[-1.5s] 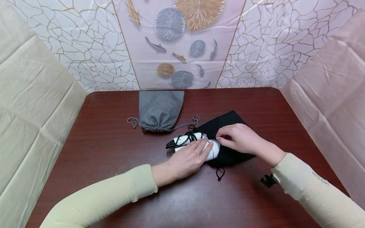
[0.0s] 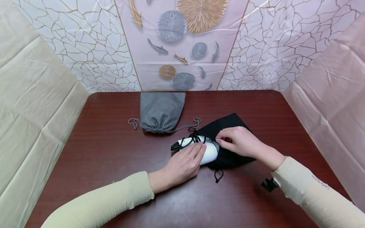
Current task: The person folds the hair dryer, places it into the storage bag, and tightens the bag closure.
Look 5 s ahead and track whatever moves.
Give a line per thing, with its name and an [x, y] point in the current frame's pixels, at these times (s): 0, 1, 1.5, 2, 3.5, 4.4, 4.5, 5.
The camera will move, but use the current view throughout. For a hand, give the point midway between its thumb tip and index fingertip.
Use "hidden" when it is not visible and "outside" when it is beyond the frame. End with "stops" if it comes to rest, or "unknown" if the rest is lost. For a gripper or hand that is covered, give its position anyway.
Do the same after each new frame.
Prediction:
white folded hair dryer with black cord: [200, 148] [205, 148] [207, 150] [207, 151] [210, 149] stops
black drawstring bag with yellow print: [229, 139] [231, 138] [230, 138] [231, 138] [235, 136] [239, 135] stops
left hand: [206, 152] [214, 154] [196, 144] [198, 149] [209, 148] [211, 145] [211, 145] [207, 143]

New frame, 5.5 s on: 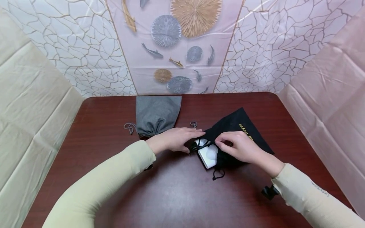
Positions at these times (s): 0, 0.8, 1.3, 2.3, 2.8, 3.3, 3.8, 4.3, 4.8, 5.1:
black drawstring bag with yellow print: [235, 137] [234, 134] [234, 135] [231, 136] [227, 136] [222, 133] [220, 130] stops
left hand: [201, 142] [202, 145] [204, 141] [198, 138] [195, 139] [193, 138] [192, 139] [193, 144] [193, 140] [192, 140]
right hand: [220, 143] [218, 141] [220, 141] [216, 152] [217, 155] [220, 151] [229, 151] [233, 163] [234, 160] [235, 161]

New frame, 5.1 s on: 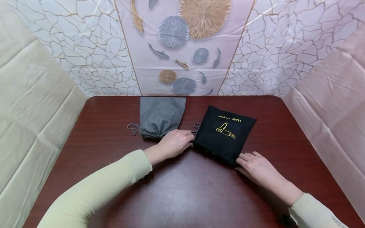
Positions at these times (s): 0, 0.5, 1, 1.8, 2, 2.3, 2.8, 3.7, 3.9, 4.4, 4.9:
white folded hair dryer with black cord: hidden [218, 144] [217, 128] hidden hidden hidden hidden hidden hidden hidden hidden
black drawstring bag with yellow print: [224, 133] [219, 130] [211, 124] [208, 117] [209, 112] [210, 115] [210, 126] [205, 142] stops
left hand: [196, 143] [194, 134] [189, 125] [185, 104] [186, 93] [187, 102] [183, 138] [160, 159] [154, 158] [160, 156] [169, 156]
right hand: [240, 165] [241, 156] [245, 136] [243, 110] [243, 100] [246, 106] [252, 133] [262, 153] [265, 152] [256, 149] [222, 154]

